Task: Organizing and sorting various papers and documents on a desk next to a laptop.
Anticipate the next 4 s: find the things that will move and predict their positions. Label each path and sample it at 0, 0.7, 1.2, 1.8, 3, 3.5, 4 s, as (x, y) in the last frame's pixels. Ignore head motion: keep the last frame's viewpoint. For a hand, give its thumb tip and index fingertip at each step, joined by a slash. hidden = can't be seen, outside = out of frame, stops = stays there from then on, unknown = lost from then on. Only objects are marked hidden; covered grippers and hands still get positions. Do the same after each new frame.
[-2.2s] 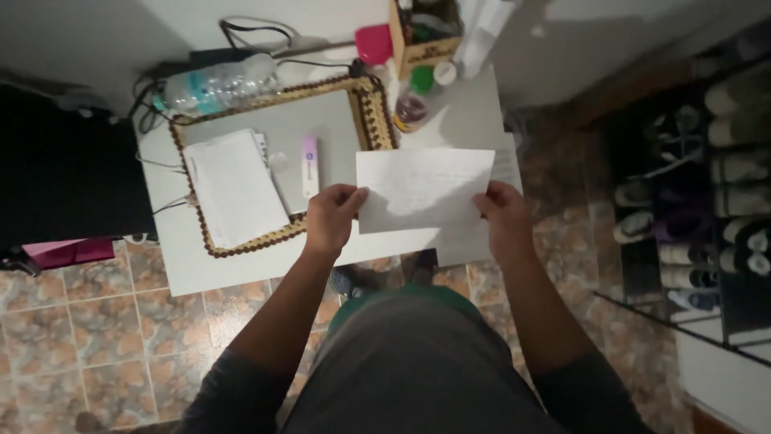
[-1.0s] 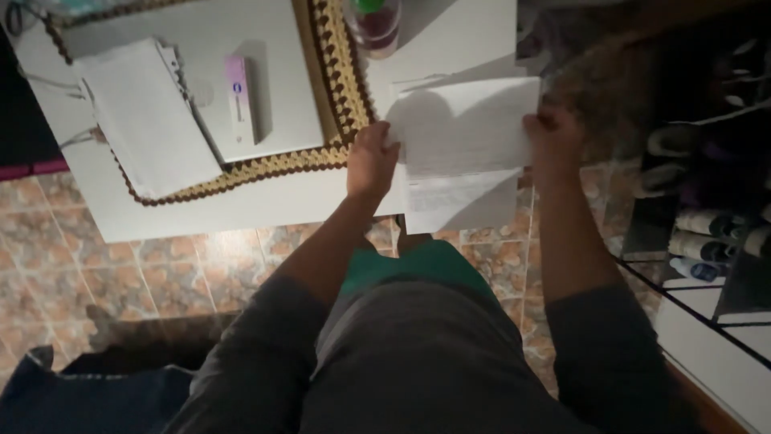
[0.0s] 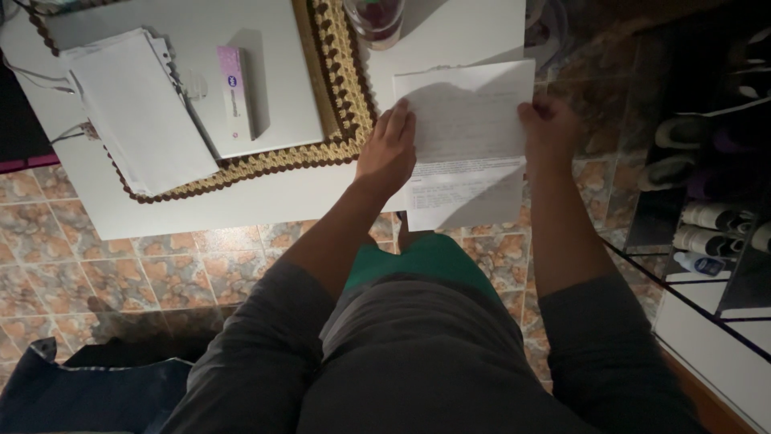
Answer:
white paper with faint writing: (465, 112) (462, 104) (463, 108) (444, 122) stops
folded white paper sheet: (139, 112) (139, 112) (139, 112) (139, 112) (139, 112) (147, 135) (147, 134)
left hand: (405, 139)/(408, 113) (404, 142)/(409, 109) (400, 137)/(407, 108) (207, 193)/(198, 185) (179, 181)/(135, 180) (176, 187)/(128, 186) (213, 179)/(182, 159)
right hand: (521, 106)/(528, 101) (518, 127)/(519, 106) (492, 129)/(489, 124) (357, 207)/(358, 200) (293, 217)/(296, 208) (305, 220)/(309, 208) (307, 220)/(312, 208)

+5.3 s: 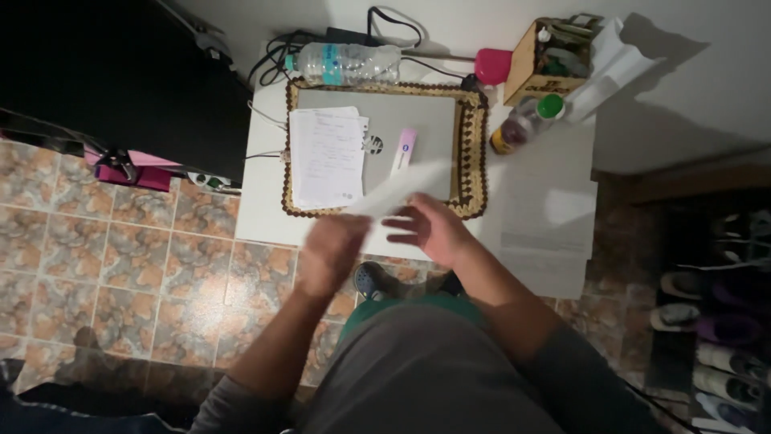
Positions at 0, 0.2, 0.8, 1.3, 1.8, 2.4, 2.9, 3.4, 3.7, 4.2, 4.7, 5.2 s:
folded white paper sheet: (395, 193) (418, 176) (452, 204) (495, 231) (541, 245) (570, 237) (584, 234) (578, 208) (586, 225) (577, 212) stops
left hand: (363, 229)/(365, 224) (398, 253)/(400, 241) (413, 213)/(423, 204) (445, 196)/(461, 200) (503, 229)/(500, 218) (551, 221)/(545, 215) (571, 219)/(568, 184) (548, 212)/(548, 207) (535, 220)/(532, 216) (528, 208)/(520, 191) (535, 224)/(543, 201) (528, 234)/(535, 207)
right hand: (416, 199)/(400, 196) (430, 194)/(426, 174) (524, 220)/(510, 208) (544, 243)/(542, 216) (583, 265)/(583, 249) (615, 232)/(609, 222) (636, 231)/(632, 217) (654, 247)/(614, 233) (632, 251)/(627, 234) (616, 234)/(621, 226) (609, 232)/(616, 221) (614, 225)/(628, 213)

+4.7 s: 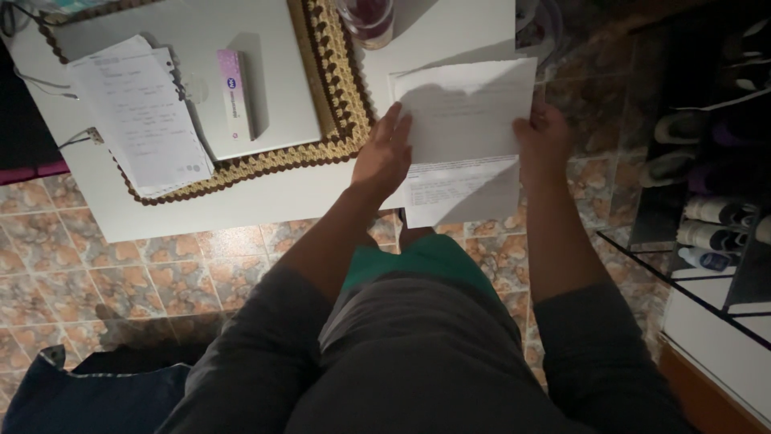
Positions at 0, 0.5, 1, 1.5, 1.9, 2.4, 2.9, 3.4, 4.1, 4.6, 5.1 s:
folded white paper sheet: (464, 111) (459, 106) (471, 93) (437, 121) (468, 122) (467, 116) (474, 121) (475, 110) (465, 107) stops
left hand: (404, 148)/(408, 115) (407, 158)/(407, 122) (436, 148)/(420, 109) (403, 136)/(410, 124) (391, 137)/(379, 114) (391, 155)/(394, 125) (397, 156)/(399, 120) (403, 156)/(398, 107) (410, 159)/(411, 120) (403, 154)/(410, 121) (410, 160)/(413, 120)
right hand: (515, 122)/(525, 103) (513, 116)/(531, 92) (486, 140)/(480, 130) (525, 144)/(539, 112) (531, 132)/(537, 113) (534, 124)/(536, 103) (535, 131)/(534, 112) (533, 117)/(536, 97) (523, 114)/(531, 88) (509, 133)/(529, 97) (513, 131)/(533, 95)

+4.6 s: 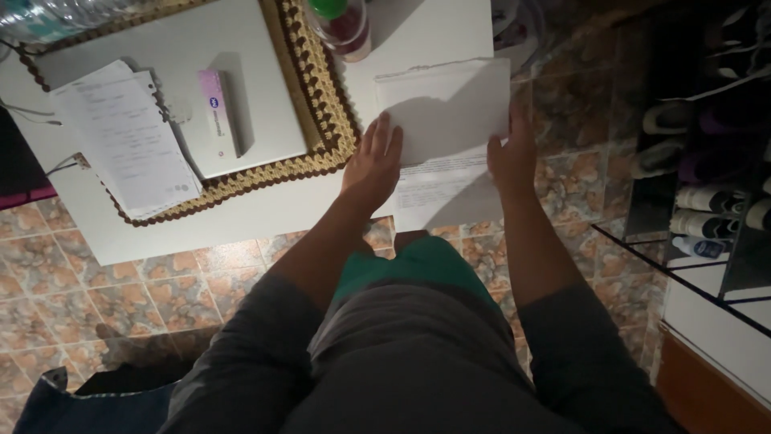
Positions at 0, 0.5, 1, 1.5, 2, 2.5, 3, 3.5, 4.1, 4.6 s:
folded white paper sheet: (445, 112) (504, 87) stops
small handwritten note sheet: (128, 139) (128, 139) (128, 139) (128, 139) (128, 139) (141, 144) (130, 150) (413, 132) (447, 114) (447, 116)
left hand: (390, 161)/(395, 128) (398, 166)/(399, 127) (230, 206)/(219, 193) (165, 182)/(109, 183) (161, 190)/(110, 192) (161, 188)/(112, 191) (161, 189)/(162, 192) (336, 238)/(330, 217) (399, 174)/(398, 133) (416, 159)/(410, 109)
right hand: (495, 135)/(512, 99) (499, 133)/(516, 96) (390, 172)/(390, 152) (301, 209)/(299, 188) (308, 211)/(310, 188) (311, 216)/(312, 191) (302, 218)/(305, 197) (428, 158)/(434, 146) (464, 135)/(472, 114) (464, 132)/(473, 113)

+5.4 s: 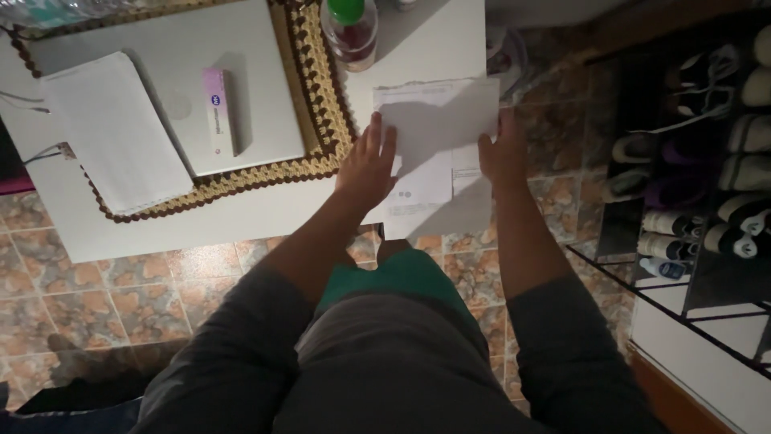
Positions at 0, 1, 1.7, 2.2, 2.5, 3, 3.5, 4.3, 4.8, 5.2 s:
small handwritten note sheet: (417, 145) (412, 192) stops
folded blank white paper: (118, 133) (118, 133) (118, 133) (128, 146) (129, 142) (127, 138) (340, 162) (425, 153) (423, 146) (444, 130)
left hand: (396, 181)/(390, 127) (251, 181)/(245, 170) (128, 199)/(107, 202) (136, 196)/(98, 202) (137, 188)/(90, 191) (133, 221)/(139, 223) (230, 229)/(239, 200) (367, 193)/(348, 159) (367, 150)/(376, 149) (375, 164)/(364, 136)
right hand: (482, 136)/(494, 109) (366, 204)/(369, 172) (265, 219)/(264, 194) (269, 221)/(268, 195) (277, 223)/(276, 198) (267, 225)/(268, 200) (327, 206)/(324, 182) (467, 184)/(474, 170) (477, 162)/(502, 134) (504, 148)/(500, 138)

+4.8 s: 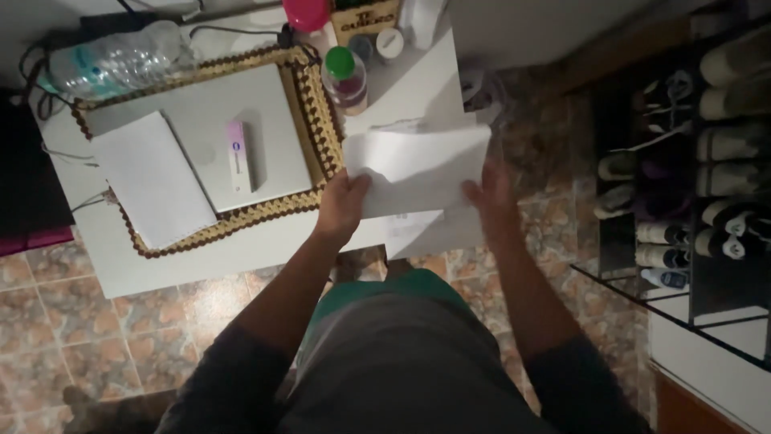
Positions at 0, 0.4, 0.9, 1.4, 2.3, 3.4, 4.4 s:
folded blank white paper: (417, 172) (435, 158) (442, 155) (450, 140) (434, 157) (425, 150) (396, 163)
left hand: (366, 179)/(375, 178) (375, 191)/(364, 167) (386, 210)/(380, 172) (387, 190)/(373, 142) (379, 195)/(381, 161) (388, 205)/(387, 168) (171, 240)/(150, 234)
right hand: (465, 183)/(486, 157) (492, 171)/(488, 161) (503, 170)/(503, 153) (501, 164)/(506, 148) (485, 163)/(487, 143) (475, 166)/(481, 140) (313, 222)/(311, 213)

